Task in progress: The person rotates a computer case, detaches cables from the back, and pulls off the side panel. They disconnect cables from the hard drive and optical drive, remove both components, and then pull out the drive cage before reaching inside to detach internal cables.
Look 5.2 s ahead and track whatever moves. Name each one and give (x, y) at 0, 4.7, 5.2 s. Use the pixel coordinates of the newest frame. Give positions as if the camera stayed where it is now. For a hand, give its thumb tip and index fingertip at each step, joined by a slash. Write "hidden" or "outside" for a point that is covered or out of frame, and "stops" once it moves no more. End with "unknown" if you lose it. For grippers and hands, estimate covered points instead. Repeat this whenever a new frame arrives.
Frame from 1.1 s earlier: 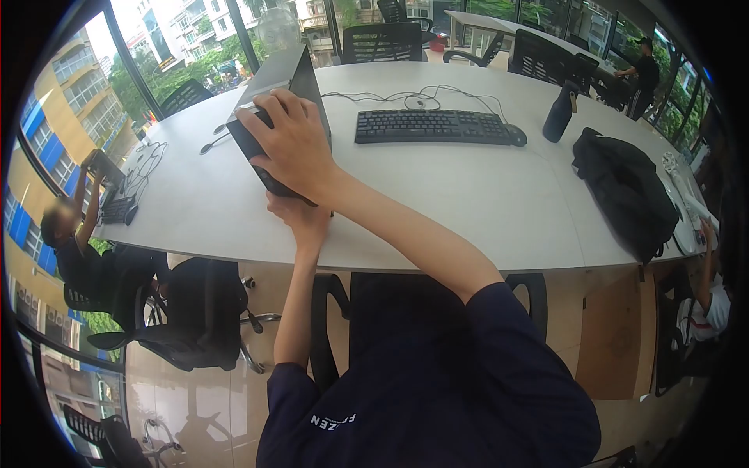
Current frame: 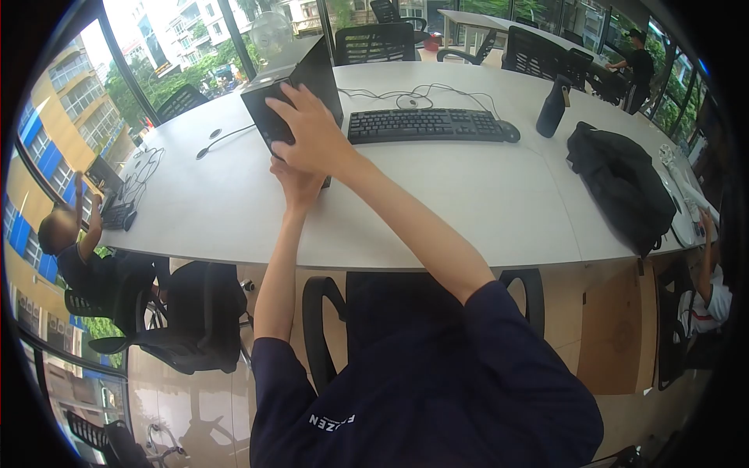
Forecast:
left hand: (331, 163)/(281, 146) (434, 272)/(436, 260) (437, 272)/(438, 259)

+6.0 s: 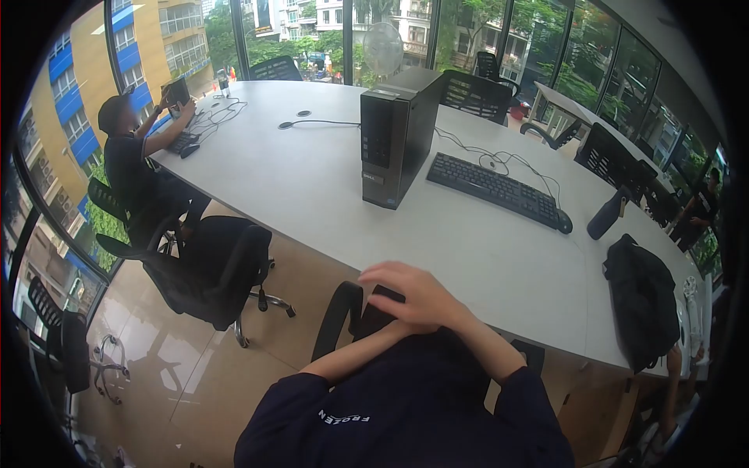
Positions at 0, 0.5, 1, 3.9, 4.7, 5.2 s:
black desktop computer case: (400, 136) (400, 136) (398, 134) hidden hidden (442, 170)
right hand: (376, 298)/(368, 279) (369, 131)/(376, 98) (360, 115)/(369, 94) unknown

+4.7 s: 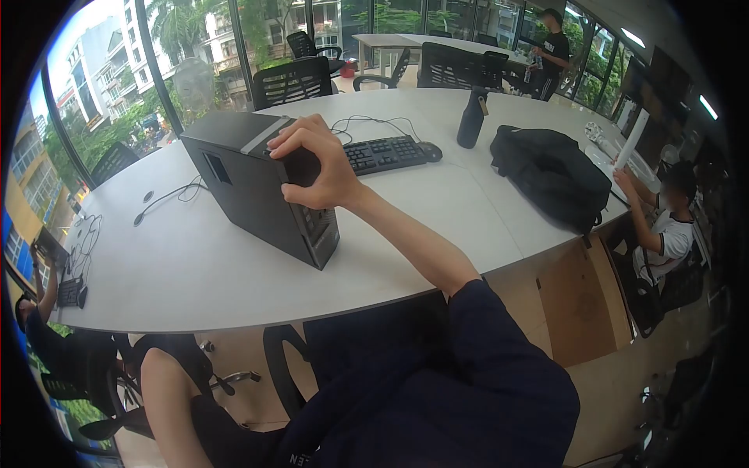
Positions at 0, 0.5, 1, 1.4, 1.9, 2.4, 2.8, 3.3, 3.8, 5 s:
black desktop computer case: hidden (275, 190) (278, 183) (324, 188) (336, 179) (341, 177) stops
black computer side panel: hidden (263, 207) (269, 202) (325, 208) (332, 206) stops
thick black power cable: (173, 191) (173, 191) (173, 191) (173, 191) (173, 191) (194, 254) (191, 254) (191, 255) (190, 256) (193, 264)

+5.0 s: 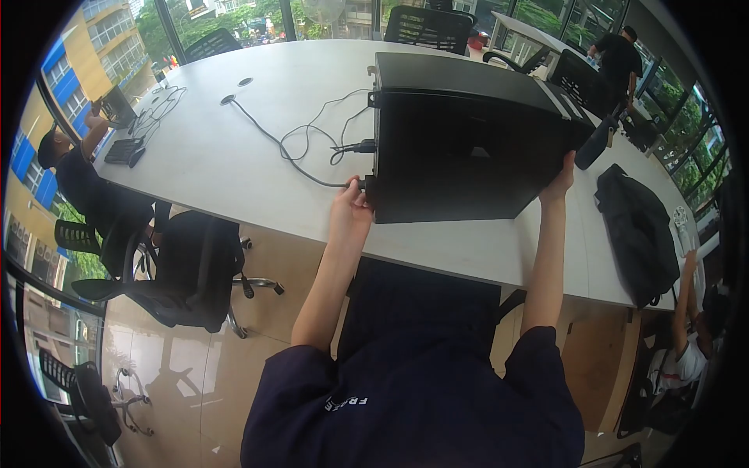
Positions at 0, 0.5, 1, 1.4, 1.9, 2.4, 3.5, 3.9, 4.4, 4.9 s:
thick black power cable: (287, 156) (287, 155) (257, 161) (262, 157) (264, 150) stops
thin black USB cable: (335, 156) (335, 156) (335, 156) (335, 156) (338, 143) (343, 143) (342, 141) (343, 139) (345, 142) (340, 144)
left hand: (353, 179)/(358, 175) (354, 181)/(357, 175) (302, 178)/(306, 171) (340, 179)/(328, 170) (368, 135)/(357, 137) (364, 135)/(354, 140) (361, 134)/(351, 140) (359, 135)/(349, 141) (337, 140)/(338, 145) (345, 152)/(345, 160)

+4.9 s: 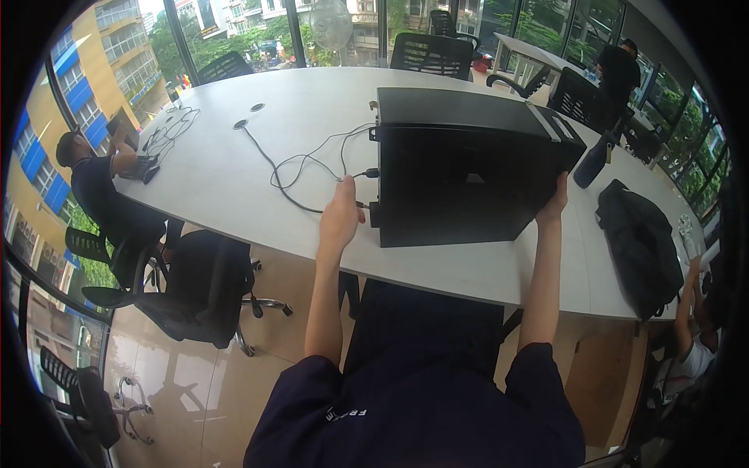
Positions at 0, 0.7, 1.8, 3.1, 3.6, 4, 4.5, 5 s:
left hand: (351, 180)/(352, 187) (363, 180)/(372, 174) (370, 165)/(373, 170) (369, 167)/(372, 169) (349, 167)/(347, 163) (367, 178)/(365, 165) (470, 198)/(452, 143) (488, 186)/(491, 142)

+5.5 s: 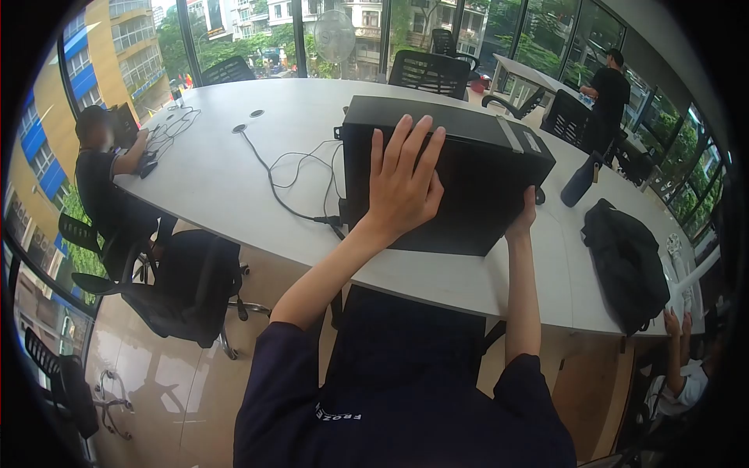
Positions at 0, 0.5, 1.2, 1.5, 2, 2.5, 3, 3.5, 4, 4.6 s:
black computer side panel: (432, 197) (430, 194) (430, 189) (429, 190) (432, 196) (434, 251) (426, 275) stops
left hand: (429, 173)/(440, 132) (425, 169)/(438, 126) (425, 169)/(437, 127) (421, 174)/(438, 125) (425, 177)/(439, 127) (419, 262)/(446, 234) (423, 288)/(440, 284) (425, 295)/(443, 287) (424, 300)/(443, 286) (424, 300)/(444, 295)
right hand: (531, 185)/(510, 170) (532, 186)/(511, 171) (534, 190)/(512, 175) (534, 191)/(515, 176) (535, 192)/(514, 172) (538, 188)/(511, 171) (535, 192)/(513, 179) (541, 328)/(514, 278) (543, 314)/(514, 283) (541, 315)/(513, 291)

